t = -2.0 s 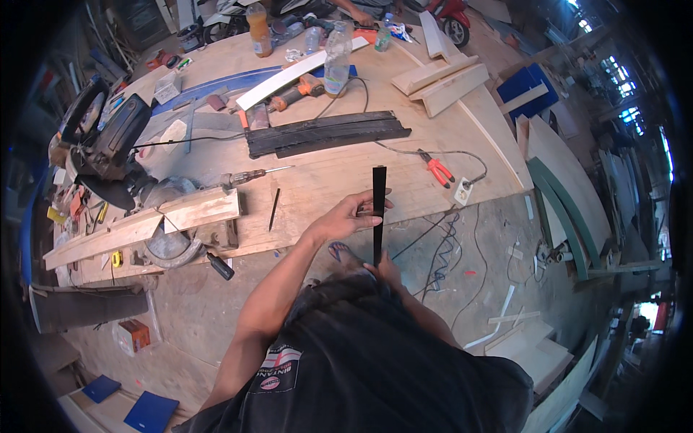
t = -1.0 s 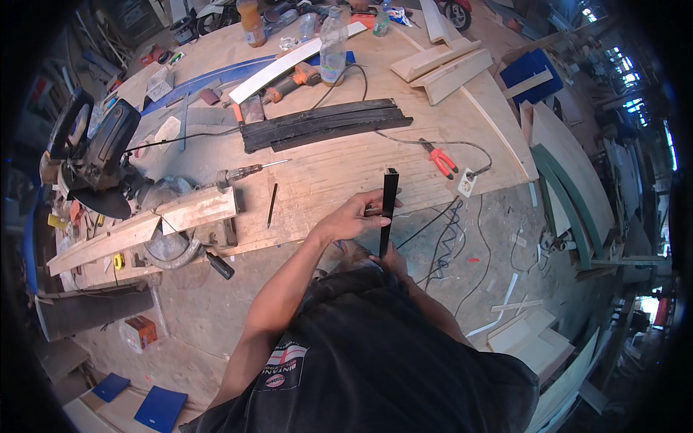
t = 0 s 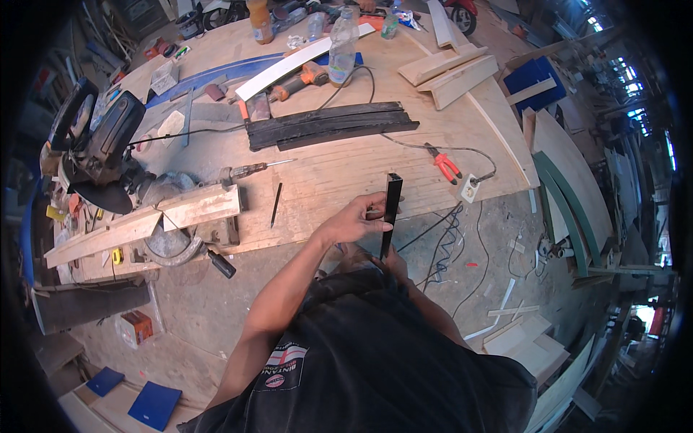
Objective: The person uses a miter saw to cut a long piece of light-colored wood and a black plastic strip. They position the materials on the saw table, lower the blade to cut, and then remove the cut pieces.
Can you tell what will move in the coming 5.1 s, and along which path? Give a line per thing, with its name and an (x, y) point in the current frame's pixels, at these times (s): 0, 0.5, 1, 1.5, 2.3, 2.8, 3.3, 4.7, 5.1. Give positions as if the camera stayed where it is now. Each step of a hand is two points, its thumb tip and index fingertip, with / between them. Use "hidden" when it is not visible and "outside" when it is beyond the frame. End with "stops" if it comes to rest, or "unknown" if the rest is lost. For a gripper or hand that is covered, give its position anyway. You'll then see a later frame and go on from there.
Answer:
long black hollow profile strip: (390, 215) (389, 215) (396, 209) (393, 205) (388, 202) (377, 210) (374, 210) (374, 210) (370, 214)
small black triangular offcut: (375, 214) (371, 214) hidden hidden hidden (351, 213) (350, 212) (349, 212) hidden
left hand: (390, 229)/(401, 203) (388, 229)/(398, 199) (390, 224)/(395, 195) (383, 223)/(389, 192) (378, 222)/(382, 189) (368, 225)/(374, 192) stops
right hand: (372, 258)/(384, 248) (371, 257)/(383, 247) (375, 257)/(385, 241) (382, 254)/(387, 237) (381, 253)/(387, 233) (370, 255)/(382, 242) stops

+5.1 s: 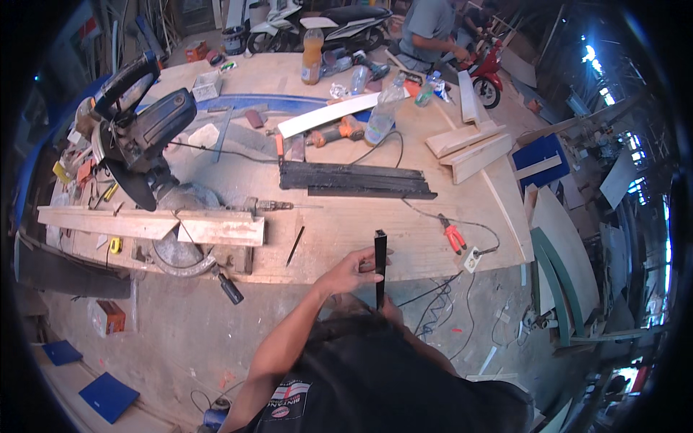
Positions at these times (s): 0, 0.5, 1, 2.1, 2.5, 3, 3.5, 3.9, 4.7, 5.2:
long black hollow profile strip: (380, 271) (385, 279) (347, 304) (305, 333) (283, 338) (262, 339) (260, 329) (259, 324) (257, 321) (264, 321)
small black triangular offcut: hidden hidden hidden (177, 231) (179, 228) (181, 227) (182, 227) (180, 227) (181, 238) (154, 243)
left hand: (382, 281)/(392, 254) (379, 297)/(384, 265) (328, 333)/(324, 298) (189, 244)/(188, 229) (191, 245)/(188, 228) (190, 242)/(192, 227) (191, 242)/(192, 230) (190, 243)/(192, 225) (188, 250)/(189, 234) (161, 249)/(156, 238)
right hand: (368, 307)/(379, 300) (369, 309)/(377, 302) (356, 315)/(359, 313) (308, 336)/(305, 323) (294, 341)/(290, 330) (277, 339)/(274, 328) stops

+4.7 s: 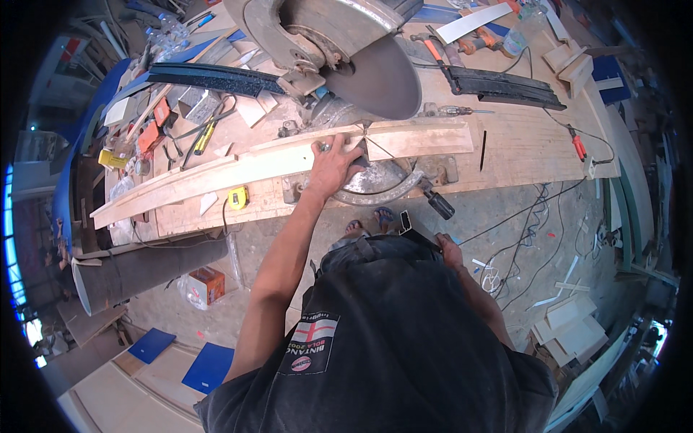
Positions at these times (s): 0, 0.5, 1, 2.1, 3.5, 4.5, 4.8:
long black hollow profile strip: (421, 236) (427, 235) (433, 245) (542, 266) (503, 219) (436, 240) (427, 244)
small black triangular offcut: (358, 159) (322, 174) (375, 226) (460, 246) (527, 140) stops
left hand: (362, 172)/(361, 153) (329, 179)/(316, 168) (375, 236)/(371, 218) (458, 256)/(456, 242) (417, 265)/(411, 265) (403, 267)/(394, 274) (399, 267)/(390, 269)
right hand: (440, 249)/(437, 239) (438, 252)/(437, 240) (436, 261)/(441, 249) (533, 255)/(531, 246) (529, 217)/(521, 209) (482, 218)/(471, 200) (471, 218)/(468, 202)

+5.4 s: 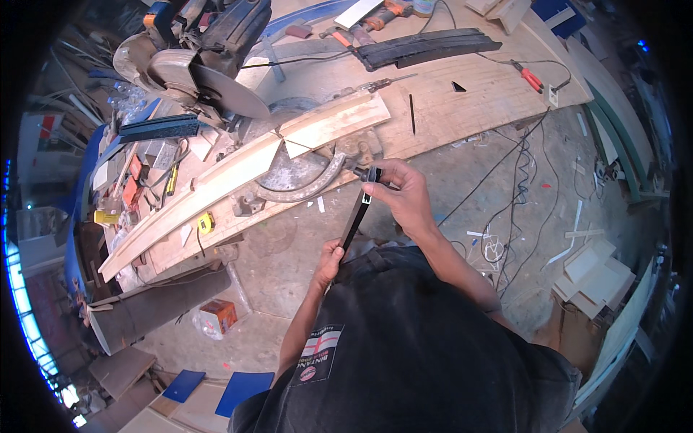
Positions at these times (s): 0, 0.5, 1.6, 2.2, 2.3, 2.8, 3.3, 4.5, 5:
long black hollow profile strip: (354, 222) (357, 225) (374, 206) (375, 128) (380, 131) (424, 176) (454, 191) (439, 132) (410, 104)
left hand: (339, 250)/(345, 256) (345, 249)/(342, 254) (360, 233)/(361, 235) (398, 198)/(423, 170) (413, 184)/(427, 167) (392, 136)/(393, 131) (374, 147)/(379, 146) (351, 133)/(360, 128) (394, 131)/(379, 124)
right hand: (366, 189)/(368, 171) (377, 190)/(386, 168) (438, 163)/(449, 153) (418, 219)/(420, 184) (422, 210)/(425, 186) (457, 221)/(460, 226) (482, 215)/(496, 208) (471, 146)/(474, 121) (439, 111)/(435, 88)

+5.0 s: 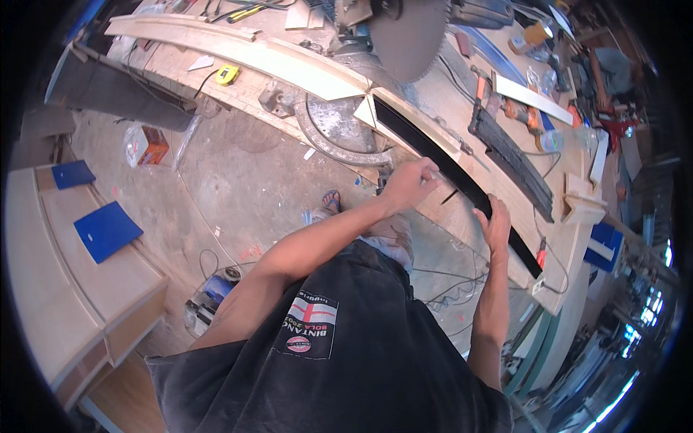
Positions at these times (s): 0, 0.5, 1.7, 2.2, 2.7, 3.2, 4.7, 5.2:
left hand: (439, 190)/(434, 171) (452, 135)/(435, 123) (439, 115)/(427, 120) stops
right hand: (474, 210)/(490, 195) (475, 201)/(490, 184) (472, 200)/(487, 183) (472, 196)/(486, 180) (535, 93)/(534, 83) outside outside outside

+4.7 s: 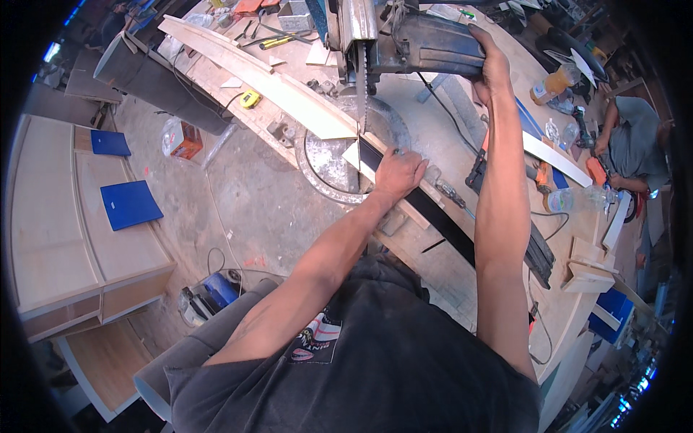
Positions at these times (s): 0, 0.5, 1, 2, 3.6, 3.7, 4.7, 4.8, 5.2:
long black hollow profile strip: (443, 223) (442, 224) (442, 223) (454, 232) (448, 231) (446, 230) (434, 213) (444, 211) (424, 218)
left hand: (426, 163)/(416, 169) (427, 163)/(416, 168) (427, 164)/(417, 168) (420, 164)/(408, 169) (422, 166)/(411, 168) (423, 167)/(412, 169) (426, 219)/(429, 203) (390, 240)/(395, 226) (246, 210)/(243, 211)
right hand: (472, 28)/(461, 31) (470, 27)/(459, 31) (476, 28)/(463, 32) (450, 153)/(458, 147) (461, 177)/(468, 171) (461, 185)/(468, 178) (453, 240)/(475, 218) (455, 240)/(482, 220) (351, 228)/(360, 225)

